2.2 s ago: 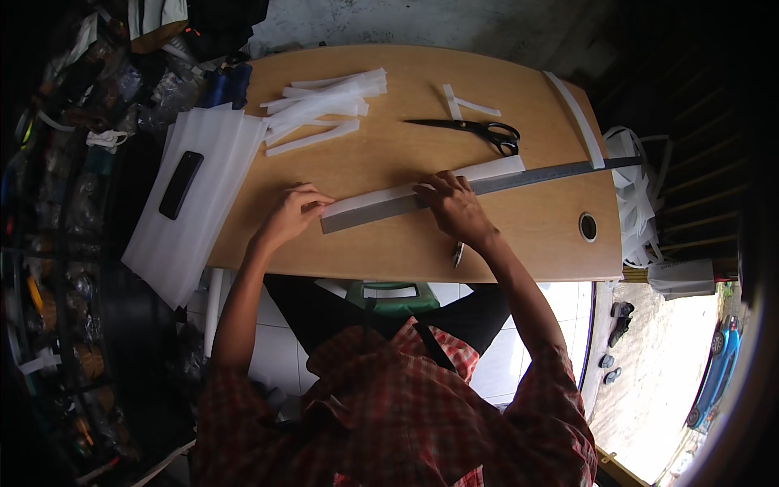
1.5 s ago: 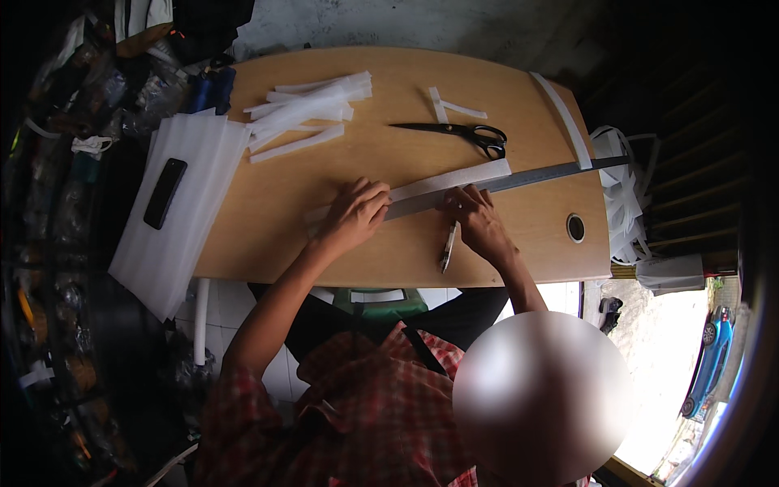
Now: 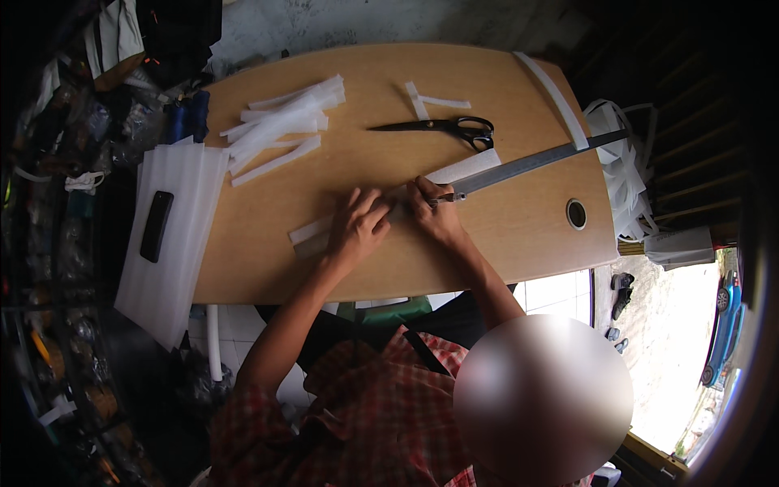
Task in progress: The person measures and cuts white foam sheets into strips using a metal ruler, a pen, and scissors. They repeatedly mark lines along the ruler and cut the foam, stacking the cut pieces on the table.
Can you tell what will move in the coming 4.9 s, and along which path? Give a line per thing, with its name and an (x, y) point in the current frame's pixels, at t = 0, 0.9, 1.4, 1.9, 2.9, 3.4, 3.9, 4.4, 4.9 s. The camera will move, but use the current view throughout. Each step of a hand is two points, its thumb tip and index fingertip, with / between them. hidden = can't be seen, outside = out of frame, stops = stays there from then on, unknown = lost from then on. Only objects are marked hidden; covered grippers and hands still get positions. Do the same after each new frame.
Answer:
black scissors: (438, 125) (438, 125) (438, 125) (438, 125) (465, 216) (426, 262) (418, 262) (415, 257) (419, 256)
pen: (443, 197) (456, 235) stops
narrow white foam strip: (399, 195) (400, 194) (405, 192) (402, 192) (392, 197) (385, 179) (385, 191) (380, 200) (281, 129)
left hand: (382, 218)/(387, 205) (381, 214)/(390, 199) (382, 214)/(393, 199) (381, 212)/(392, 199) (387, 201)/(382, 192) (380, 179)/(376, 179) (383, 188)/(378, 192) (378, 189)/(376, 194) (309, 118)/(308, 111)
right hand: (407, 189)/(411, 188) (473, 211)/(438, 188) outside (473, 134)/(467, 122) (496, 290)/(465, 267) (452, 323)/(441, 309) (442, 321)/(434, 311) (425, 317)/(436, 311) (431, 317)/(439, 312)

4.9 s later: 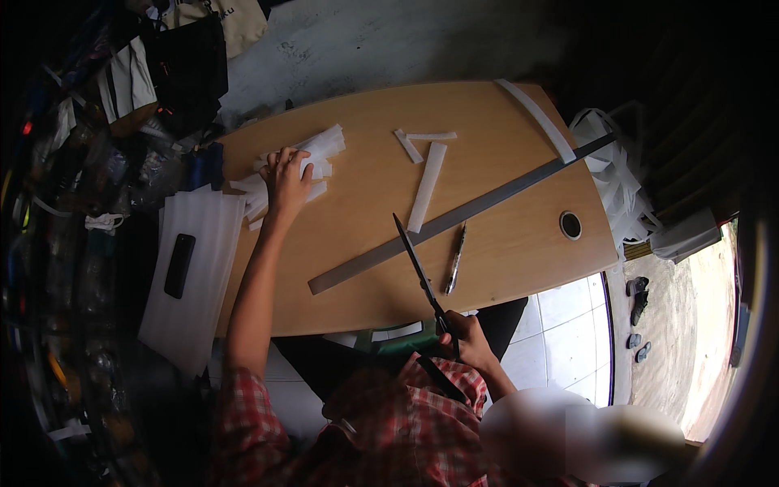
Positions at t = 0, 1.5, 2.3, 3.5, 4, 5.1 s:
black scissors: (425, 284) (488, 170) (490, 173) (440, 296) (441, 294) (429, 283)
half-length white foam strip: (427, 186) (351, 250) (355, 249) (354, 258) (354, 256) hidden
left hand: (317, 166)/(315, 159) (314, 269)/(334, 258) (341, 255)/(340, 253) (393, 237)/(394, 233) (392, 236)/(393, 231) unknown
right hand: (437, 337)/(447, 335) (501, 201)/(513, 202) (497, 200)/(510, 202) (459, 312)/(456, 324) (458, 307)/(464, 331) (437, 311)/(447, 328)

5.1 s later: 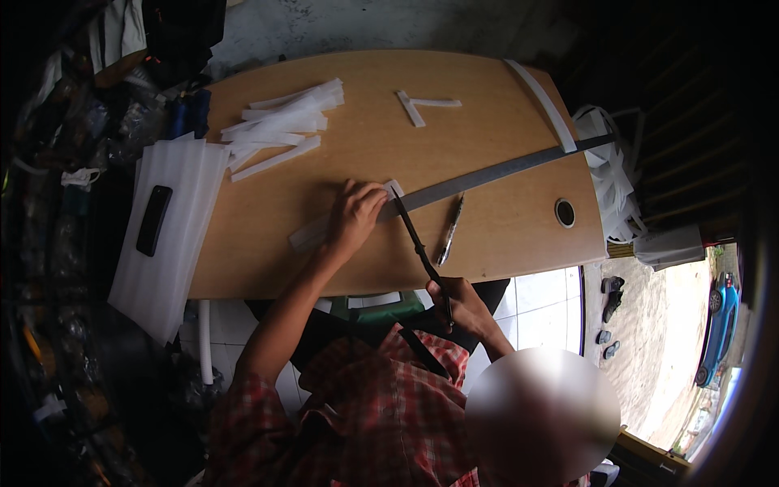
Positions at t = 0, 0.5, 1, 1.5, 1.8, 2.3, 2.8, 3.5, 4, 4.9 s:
black scissors: (421, 252) (421, 239) (428, 230) (481, 220) (518, 203) (517, 193) (513, 170) (514, 116) stops
half-length white foam strip: hidden (339, 216) (339, 215) (290, 160) (273, 144) hidden hidden hidden hidden hidden
wide white foam strip: (547, 102) (547, 102) (547, 102) (547, 102) (547, 102) (547, 102) (547, 102) (547, 102) (534, 97) (477, 128)
short white foam scrap: (410, 108) (410, 108) (410, 108) (410, 108) (410, 108) (410, 108) (388, 96) (389, 90) (387, 91) (354, 86)
tiny white foam offcut: hidden (426, 156) (426, 156) (426, 156) (426, 156) (434, 151) hidden hidden hidden (390, 101)
right hand: (427, 282)/(434, 301) (428, 269)/(439, 290) (434, 263)/(446, 275) (476, 260)/(479, 272) (500, 235)/(510, 254) (497, 231)/(504, 243) (505, 211)/(513, 205) (521, 141)/(523, 140) (551, 136)/(560, 129) (525, 162)/(531, 127)

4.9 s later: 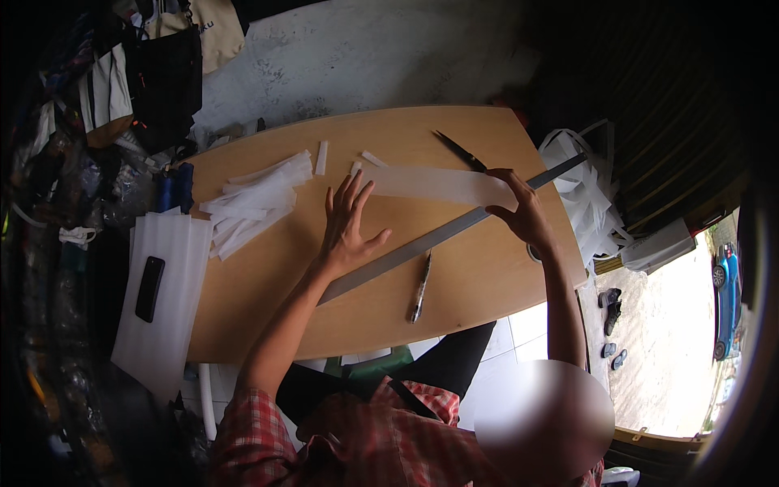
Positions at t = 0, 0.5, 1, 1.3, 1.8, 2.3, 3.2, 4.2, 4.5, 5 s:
pen: (421, 289) (421, 289) (421, 289) (421, 289) (423, 300) (412, 263) (393, 259) (389, 261) (383, 258) (381, 258)
wide white foam strip: (436, 185) (342, 256) (340, 263) (346, 259) (343, 263) (341, 260) hidden (341, 265) stops
left hand: (385, 228)/(368, 182) (305, 289)/(308, 265) (292, 292)/(301, 280) (339, 278)/(344, 263) (354, 279)/(361, 263) (352, 281)/(360, 263) unknown
right hand: (488, 210)/(488, 174) (404, 236)/(386, 210) (404, 239)/(390, 229) (406, 237)/(392, 231) (448, 271)/(434, 266) (384, 248)/(389, 256) (374, 242)/(384, 253) (369, 241)/(378, 248) (363, 239)/(372, 243) (358, 240)/(372, 243)

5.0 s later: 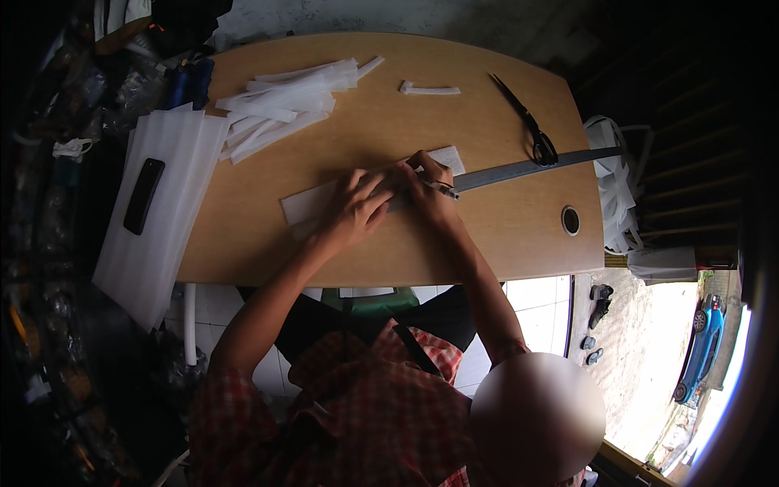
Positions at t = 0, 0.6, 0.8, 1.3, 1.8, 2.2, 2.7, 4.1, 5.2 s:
black scissors: (529, 122) (529, 122) (529, 122) (529, 122) (534, 122) (528, 122) (524, 125) (437, 282) (434, 271)
pen: (436, 184) (433, 183) (443, 195) (469, 229) (454, 209) stops
wide white foam strip: (375, 181) (374, 180) (375, 182) (376, 179) (373, 167) (383, 175) (351, 178) (380, 173) (376, 199)
left hand: (382, 207)/(394, 189) (381, 208)/(391, 190) (381, 207)/(389, 190) (379, 191)/(373, 164) (370, 167)/(359, 157) (358, 195)/(332, 195) (331, 214)/(321, 198) (371, 185)/(366, 179) (378, 207)/(372, 201)
right hand: (399, 162)/(412, 169) (403, 160)/(414, 171) (410, 173)/(420, 181) (470, 211)/(467, 193) (540, 158)/(541, 143) (527, 149)/(532, 143) (520, 141)/(533, 138) (423, 345)/(425, 324) (411, 336)/(414, 316)

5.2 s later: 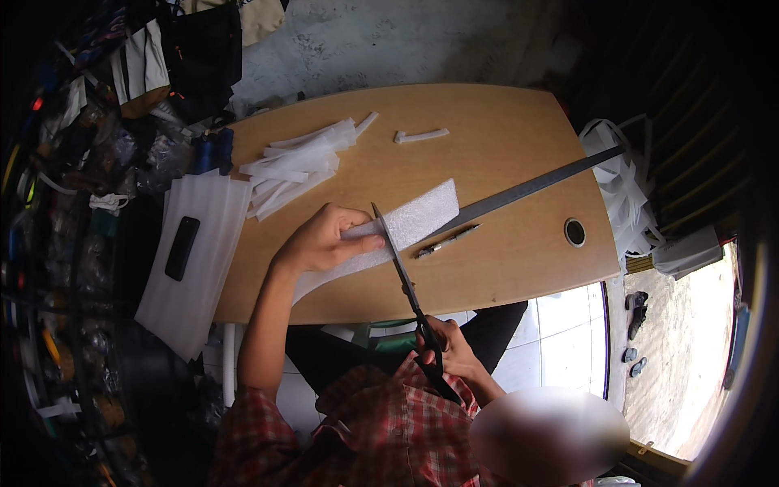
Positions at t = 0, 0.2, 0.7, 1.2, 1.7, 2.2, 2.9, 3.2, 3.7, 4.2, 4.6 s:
black scissors: (410, 292) (410, 283) (409, 218) (417, 219) (386, 299) (386, 292) (387, 291) (389, 288) (396, 280) (402, 271) (406, 265)
wide white foam strip: (375, 241) (347, 264) (361, 247) (339, 224) (321, 165) (330, 170) (341, 176) (350, 182) (360, 182) (377, 192) (388, 206)
rectangular white foam offcut: (422, 213) (393, 173) stops
left hand: (376, 248)/(374, 244) (382, 246)/(369, 251) (340, 203)/(350, 222) (328, 228)/(334, 240) (313, 166)/(314, 178) (326, 172)/(324, 185) (337, 175)/(335, 191) (346, 181)/(345, 194) (360, 184)/(354, 190) (376, 194)/(365, 198) (386, 205)/(375, 217)
right hand: (416, 359)/(424, 343) (410, 346)/(422, 338) (389, 291)/(404, 279) (427, 292)/(414, 268) (409, 374)/(405, 341) (408, 365)/(407, 336) (392, 360)/(404, 339) (399, 362)/(405, 339) (397, 355)/(410, 336) (412, 343)/(416, 331) (424, 335)/(423, 329)

